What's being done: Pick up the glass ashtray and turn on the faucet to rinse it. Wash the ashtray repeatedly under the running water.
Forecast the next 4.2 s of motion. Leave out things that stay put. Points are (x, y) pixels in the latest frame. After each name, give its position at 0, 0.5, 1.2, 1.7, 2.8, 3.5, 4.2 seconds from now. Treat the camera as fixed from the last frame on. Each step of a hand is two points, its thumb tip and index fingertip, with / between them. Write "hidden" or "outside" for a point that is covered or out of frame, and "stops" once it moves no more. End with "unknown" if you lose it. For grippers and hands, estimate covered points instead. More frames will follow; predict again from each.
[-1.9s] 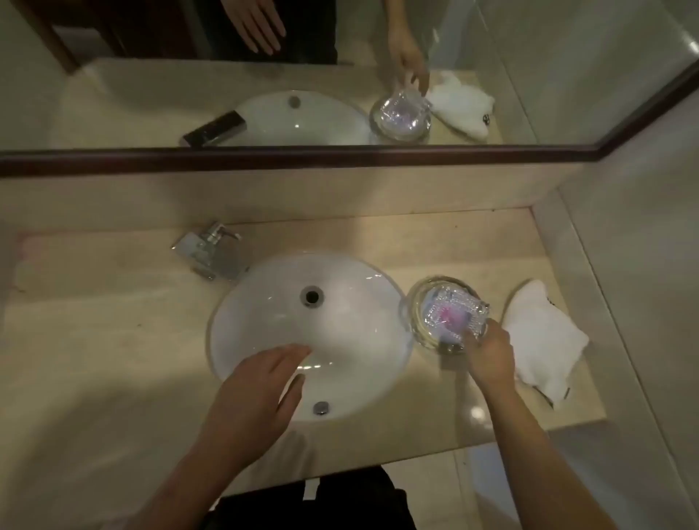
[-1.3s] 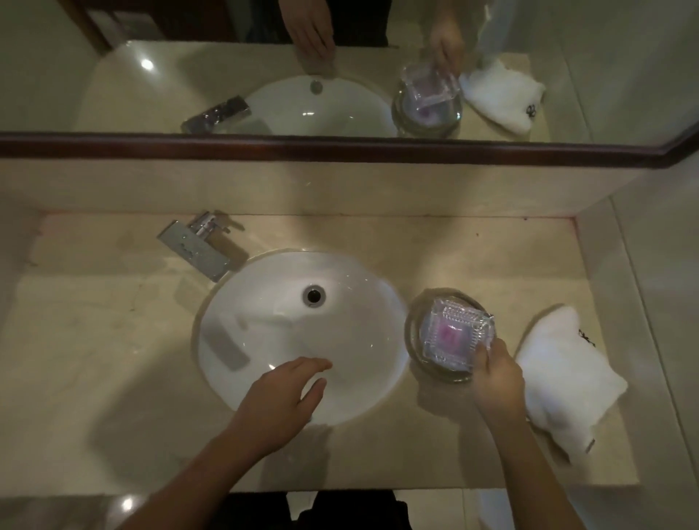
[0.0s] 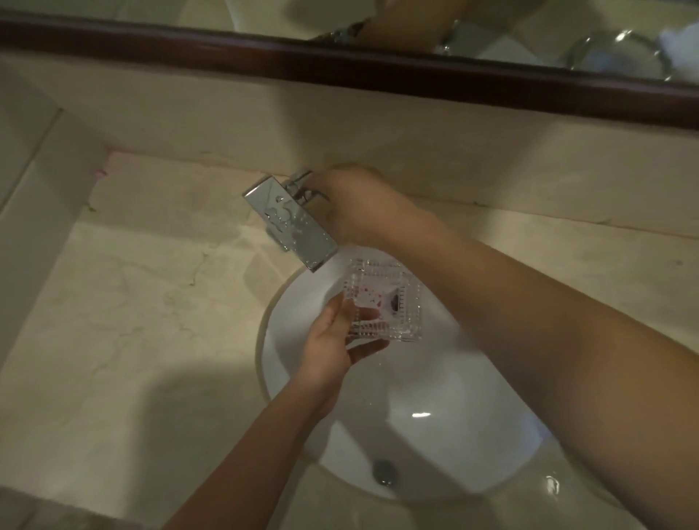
square clear glass ashtray: (383, 299) (365, 301) (348, 290) (350, 299) (349, 305) (366, 302) (357, 311)
chrome faucet lever handle: (309, 188) (325, 182) (331, 185) stops
left hand: (348, 300)/(364, 294) (330, 306)/(348, 300) (313, 295)/(327, 288) (323, 306)/(332, 293) (328, 314)/(335, 300) (339, 310)/(348, 298) (338, 314)/(336, 309)
right hand: (325, 210)/(313, 199) (334, 190)/(331, 196) (362, 279)/(367, 264) (345, 310)/(340, 287) (361, 299)/(350, 304) (377, 297)/(375, 286) (376, 292)/(381, 301)

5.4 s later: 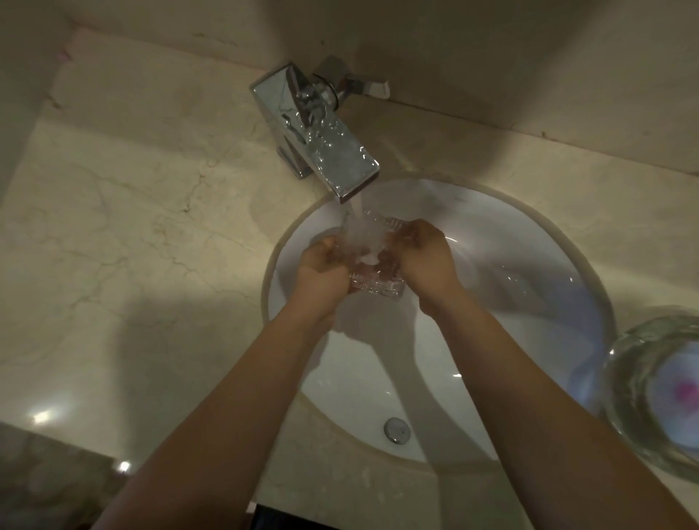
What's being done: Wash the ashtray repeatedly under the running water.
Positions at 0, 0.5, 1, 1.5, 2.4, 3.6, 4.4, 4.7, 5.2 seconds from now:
square clear glass ashtray: (374, 254) (378, 264) (368, 257) (372, 252) (371, 254) (372, 259) (384, 259) (381, 252) (370, 268)
left hand: (361, 264)/(365, 245) (360, 261)/(368, 254) (350, 267)/(353, 251) (351, 264)/(355, 249) (348, 259)/(352, 241) (346, 234)/(357, 245) (369, 222)/(385, 229) (379, 218)/(382, 208) (368, 222)/(370, 219)
right hand: (392, 239)/(391, 240) (390, 244)/(394, 267) (384, 265)/(378, 260) (395, 251)/(384, 228) (396, 243)/(387, 257) (398, 261)/(391, 237) (392, 242)/(378, 243) (363, 255)/(359, 253) (372, 217)/(340, 255)

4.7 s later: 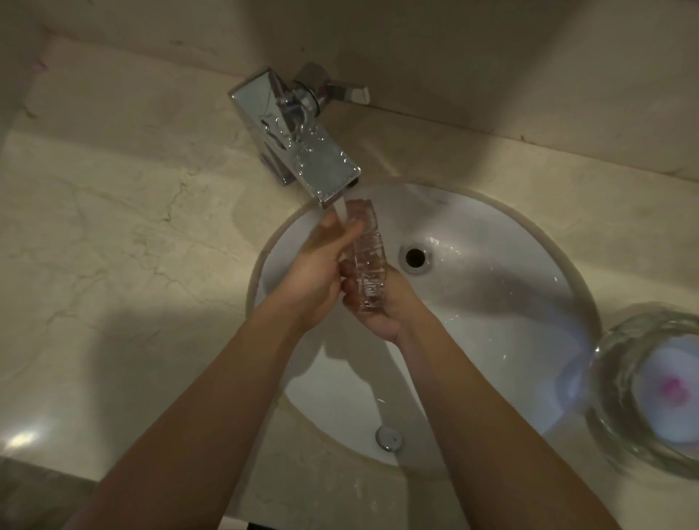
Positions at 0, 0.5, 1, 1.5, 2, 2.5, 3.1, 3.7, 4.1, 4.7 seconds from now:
square clear glass ashtray: (367, 257) (357, 274) (344, 273) (356, 268) (347, 264) (353, 249) (340, 246) (348, 242) (363, 241) (372, 270)
left hand: (364, 223)/(367, 213) (353, 227)/(356, 224) (345, 226)/(344, 229) (360, 256)/(362, 220) (326, 225)/(347, 229) (336, 228)/(343, 233) (305, 236)/(327, 236) (316, 227)/(333, 227) (350, 235)/(351, 226) (356, 242)/(346, 233)
right hand: (350, 261)/(345, 259) (357, 222)/(327, 262) (348, 228)/(333, 261) (357, 238)/(334, 254) (358, 224)/(372, 233) (364, 229)/(367, 218) (355, 219)/(350, 222) (374, 207)/(349, 221) (362, 223)/(368, 210) (378, 245)/(386, 222)

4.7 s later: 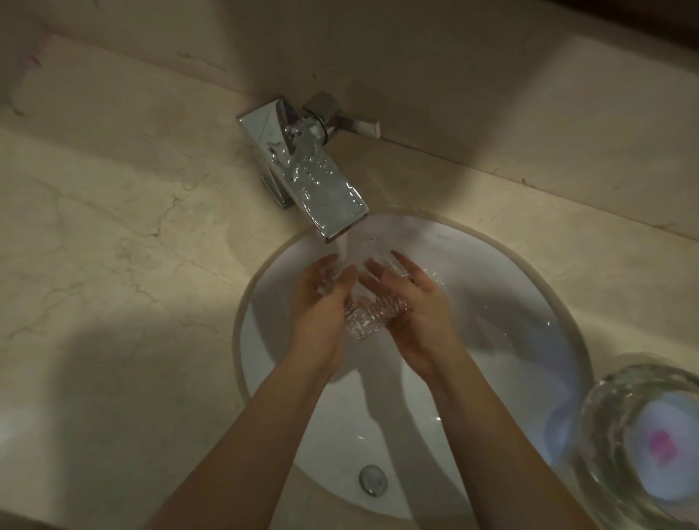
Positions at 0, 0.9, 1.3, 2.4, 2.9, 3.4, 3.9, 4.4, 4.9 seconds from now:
square clear glass ashtray: (367, 301) (359, 294) (353, 295) (353, 285) (375, 273) (358, 270) (358, 273) (372, 277) (361, 277)
left hand: (352, 270)/(343, 260) (330, 246)/(338, 257) (333, 239)/(341, 269) (311, 238)/(336, 255) (343, 220)/(364, 246) (316, 239)/(324, 251) (328, 243)/(336, 235) (351, 244)/(349, 256) (318, 240)/(340, 256)
right hand: (375, 276)/(384, 252) (375, 244)/(382, 288) (357, 263)/(358, 276) (373, 256)/(352, 268) (411, 261)/(367, 252) (395, 252)/(363, 252) (366, 232)/(381, 268) (405, 260)/(368, 258) (363, 239)/(358, 259)

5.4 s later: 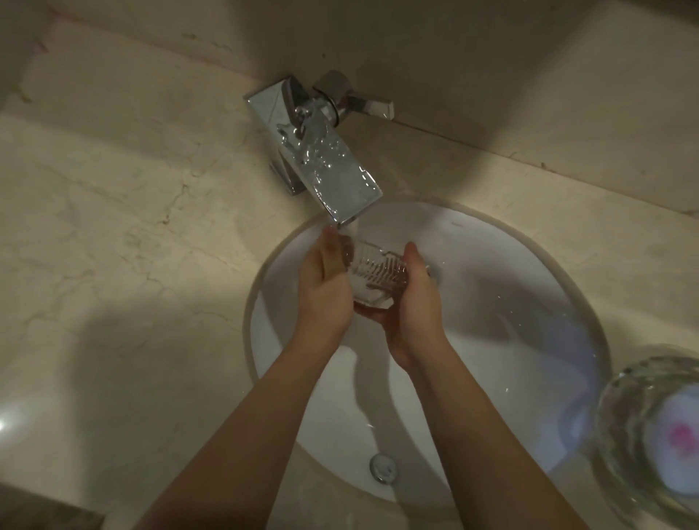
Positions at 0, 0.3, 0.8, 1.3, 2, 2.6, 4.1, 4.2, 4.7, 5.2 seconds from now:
square clear glass ashtray: (374, 273) (369, 265) (360, 267) (378, 268) (364, 268) (372, 283) (363, 274) (363, 283) (355, 280) (360, 295)
left hand: (328, 227)/(362, 245) (357, 232)/(355, 246) (309, 231)/(344, 253) (369, 231)/(368, 261) (339, 230)/(356, 233) (350, 283)/(373, 281) (345, 281)/(352, 279) (339, 274)/(350, 287) (320, 238)/(376, 256) (360, 272)/(365, 266)
right hand: (405, 246)/(367, 255) (403, 260)/(360, 252) (377, 221)/(367, 247) (404, 246)/(368, 244) (383, 240)/(350, 238) (406, 253)/(400, 262) (379, 303)/(366, 292) (382, 296)/(370, 303) (408, 284)/(398, 271) (378, 298)/(374, 257)

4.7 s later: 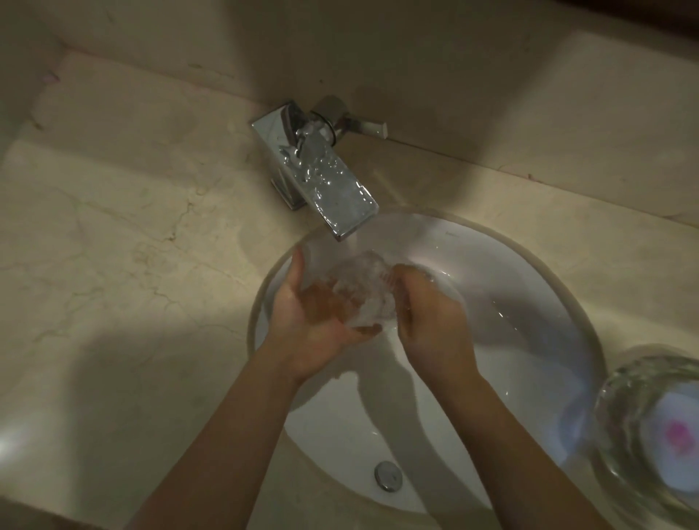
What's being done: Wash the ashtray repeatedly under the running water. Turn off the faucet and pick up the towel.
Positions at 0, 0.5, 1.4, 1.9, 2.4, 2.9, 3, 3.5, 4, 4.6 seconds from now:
square clear glass ashtray: (355, 290) (361, 304) (360, 286) (365, 292) (355, 286) (356, 287) (361, 288) (360, 301) (362, 297) (414, 312)
left hand: (321, 250)/(375, 266) (359, 282)/(364, 276) (346, 261)/(342, 248) (336, 243)/(375, 265) (336, 275)/(344, 263) (343, 282)/(341, 265) (353, 279)/(346, 268) (355, 305)/(346, 281) (347, 301)/(338, 274) (386, 299)/(400, 272)
right hand: (406, 292)/(396, 280) (378, 307)/(372, 268) (373, 243)/(374, 273) (353, 301)/(366, 286) (386, 280)/(398, 257) (382, 304)/(367, 296) (385, 295)/(374, 298) (380, 274)/(393, 265) (386, 138)/(364, 119) (449, 317)/(442, 311)

